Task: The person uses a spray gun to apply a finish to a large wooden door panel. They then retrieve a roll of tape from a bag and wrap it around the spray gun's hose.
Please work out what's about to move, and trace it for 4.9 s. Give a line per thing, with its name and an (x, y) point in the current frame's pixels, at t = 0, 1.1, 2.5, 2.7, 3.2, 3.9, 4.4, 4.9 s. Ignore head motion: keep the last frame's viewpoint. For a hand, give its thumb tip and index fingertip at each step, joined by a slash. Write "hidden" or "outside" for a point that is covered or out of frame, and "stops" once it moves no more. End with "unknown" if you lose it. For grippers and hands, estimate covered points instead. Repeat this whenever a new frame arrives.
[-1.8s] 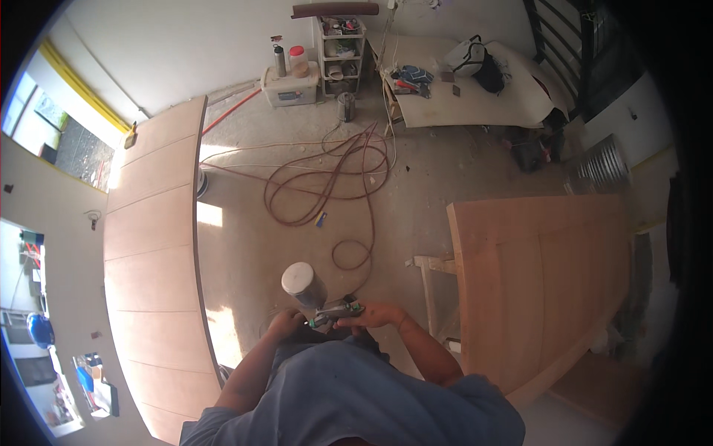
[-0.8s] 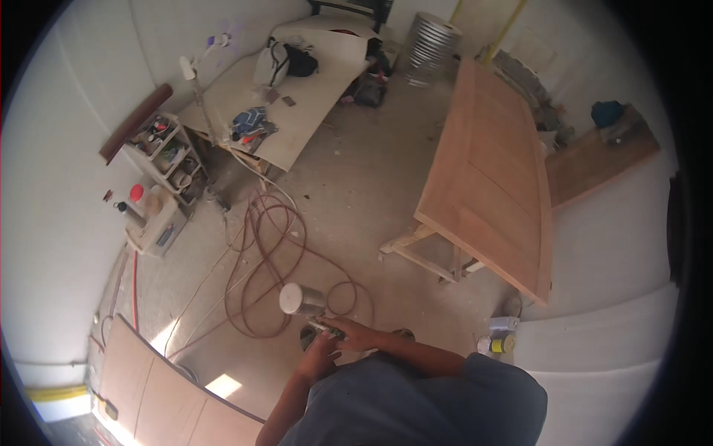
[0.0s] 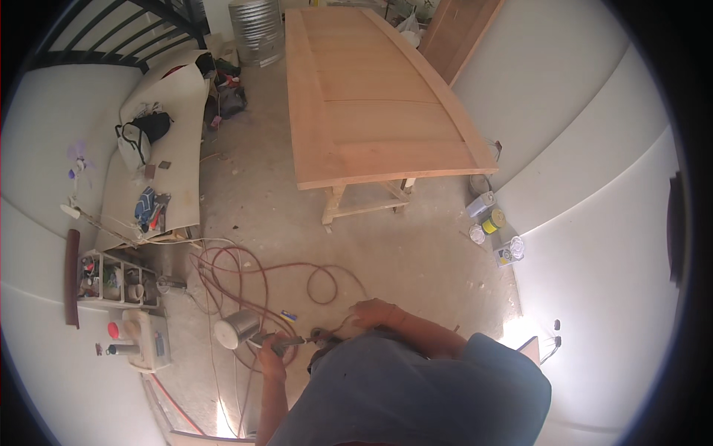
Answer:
metal spray gun with cup: (254, 337) (403, 281) (409, 157) (409, 157) (451, 174) (472, 180) (479, 183) (475, 188)
red air hose: (262, 279) (320, 277) (233, 223) (230, 222) (240, 229) (255, 232) (258, 228) (253, 226)
left hand: (270, 337)/(265, 328) (417, 306)/(399, 291) (338, 241)/(345, 242) (336, 244)/(344, 235) (354, 253)/(359, 241) (372, 250)/(376, 245) (387, 249)/(389, 241) (390, 246)/(392, 241)
right hand: (353, 326)/(353, 312) (411, 304)/(404, 282) (388, 168)/(380, 159) (386, 167)/(378, 157) (434, 179)/(423, 166) (451, 182)/(441, 167) (465, 184)/(453, 171) (467, 186)/(455, 177)

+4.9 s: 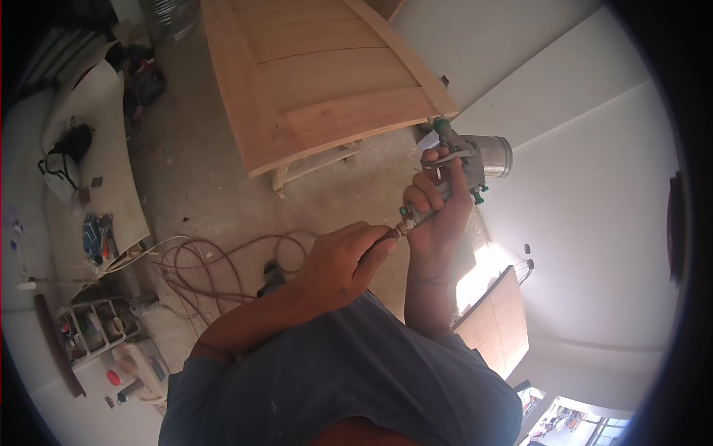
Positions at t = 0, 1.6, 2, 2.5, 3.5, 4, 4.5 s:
metal spray gun with cup: (470, 163) (484, 149) (480, 146) (482, 150) (499, 159) (509, 157) (463, 136)
left hand: (389, 244)/(388, 234) (390, 268)/(392, 262) (384, 268)/(387, 263) (380, 268)/(383, 262) (366, 270)/(369, 261) (372, 275)/(376, 265) (368, 257)/(370, 248)
right hand: (460, 160)/(447, 151) (466, 169)/(449, 137) (454, 168)/(440, 134) (459, 172)/(445, 139) (485, 182)/(466, 139) (498, 185)/(471, 142) (455, 153)/(422, 165)

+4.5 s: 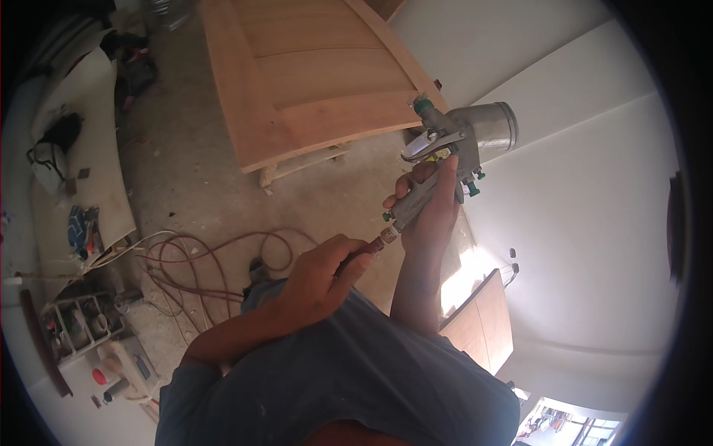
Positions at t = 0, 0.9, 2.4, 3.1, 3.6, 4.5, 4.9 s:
metal spray gun with cup: (463, 143) (500, 161) (486, 174) (481, 168) (480, 165) (485, 164) (472, 158)
red air hose: (209, 254) (217, 250) (213, 255) (218, 251) (222, 249) (184, 277) (171, 334)
left hand: (365, 258)/(366, 250) (366, 259)/(366, 256) (373, 262)/(364, 251) (378, 266)/(370, 249) (382, 264)/(373, 256) (360, 242)/(355, 236) (384, 276)/(387, 273)
right hand: (454, 159)/(422, 169) (485, 172)/(461, 198) (469, 180)/(441, 204) (466, 175)/(444, 198) (465, 176)/(442, 201) (471, 184)/(450, 209) (461, 194)/(437, 227)

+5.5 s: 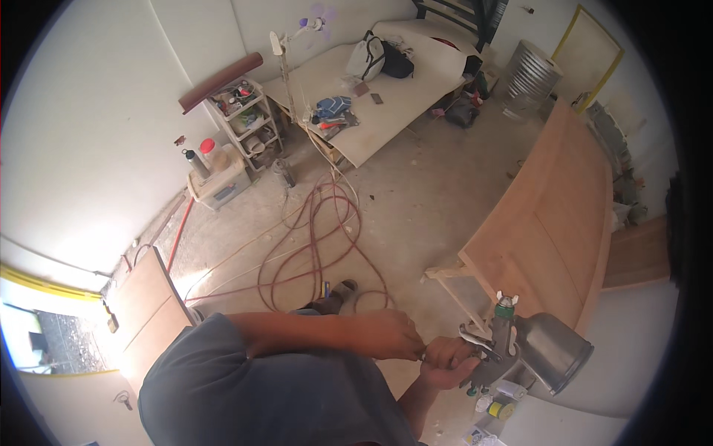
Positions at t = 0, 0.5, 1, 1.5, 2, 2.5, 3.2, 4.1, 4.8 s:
metal spray gun with cup: (510, 355) (505, 243) (453, 119) (480, 83) (500, 107) (530, 42) (541, 71) (541, 99) (475, 96)
red air hose: (314, 245) (305, 223) (309, 192) (348, 143) (463, 157) (474, 168) (475, 174) (496, 147) (467, 140)
left hand: (411, 361)/(418, 350) (415, 296)/(422, 285) (404, 211)/(405, 207) (414, 141)/(415, 127) (429, 117)/(427, 116) (477, 138)/(475, 143) (466, 134)/(467, 137) (376, 162)/(366, 165) (403, 129)/(397, 135)
right hand: (479, 362)/(454, 363) (479, 279)/(457, 288) (443, 162)/(429, 182) (459, 107)/(453, 123) (485, 117)/(484, 123) (525, 54)/(529, 60) (537, 82)/(540, 88) (534, 109)/(540, 113) (474, 110)/(471, 114)

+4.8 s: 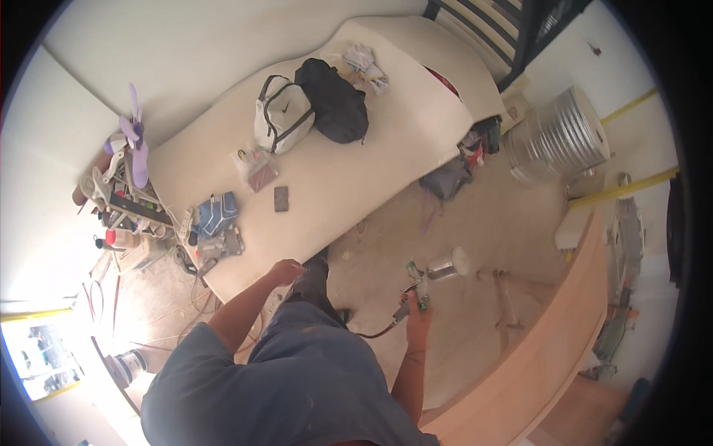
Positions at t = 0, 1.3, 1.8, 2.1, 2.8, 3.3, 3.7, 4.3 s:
metal spray gun with cup: (423, 281) (319, 177) stops
red air hose: (377, 333) (208, 333) stops
lime green tape roll: hidden hidden hidden hidden hidden hidden (286, 117) (273, 180)
left hand: (304, 269)/(298, 268) (269, 118)/(271, 128) (279, 130)/(276, 131) (284, 136)/(281, 137) (282, 130)/(285, 134) (278, 128)/(270, 130) (287, 126)/(274, 118) (262, 177)/(268, 173)
right hand: (413, 292)/(411, 289) (304, 148)/(304, 135) (276, 121)/(271, 119) (276, 119)/(273, 117) (302, 120)/(311, 111) (302, 121)/(305, 113) (302, 120)/(306, 114) (302, 145)/(305, 149)

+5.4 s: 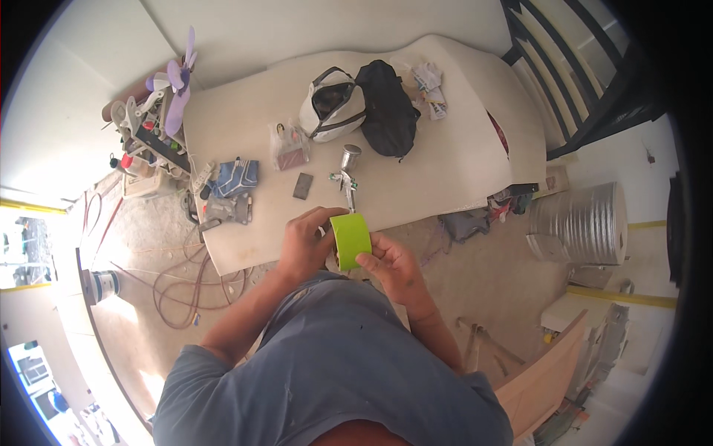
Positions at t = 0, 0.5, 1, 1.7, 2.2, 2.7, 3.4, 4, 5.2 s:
lime green tape roll: (351, 241) (391, 296) (395, 296) (396, 306) (395, 306) (395, 296) (390, 296) (393, 286) (487, 227)
left hand: (336, 232)/(340, 206) (374, 317)/(391, 296) (382, 304)/(390, 275) (384, 317)/(395, 293) (380, 302)/(392, 290) (368, 289)/(373, 278) (374, 274)/(378, 268) (349, 257)/(343, 251) (290, 221)/(286, 221)
right hand: (359, 255)/(349, 236) (391, 250)/(377, 276) (421, 259)/(391, 268) (407, 257)/(385, 279) (401, 255)/(380, 280) (405, 287)/(398, 288) (381, 323)/(396, 306) (384, 299)/(386, 254) (485, 230)/(485, 218)

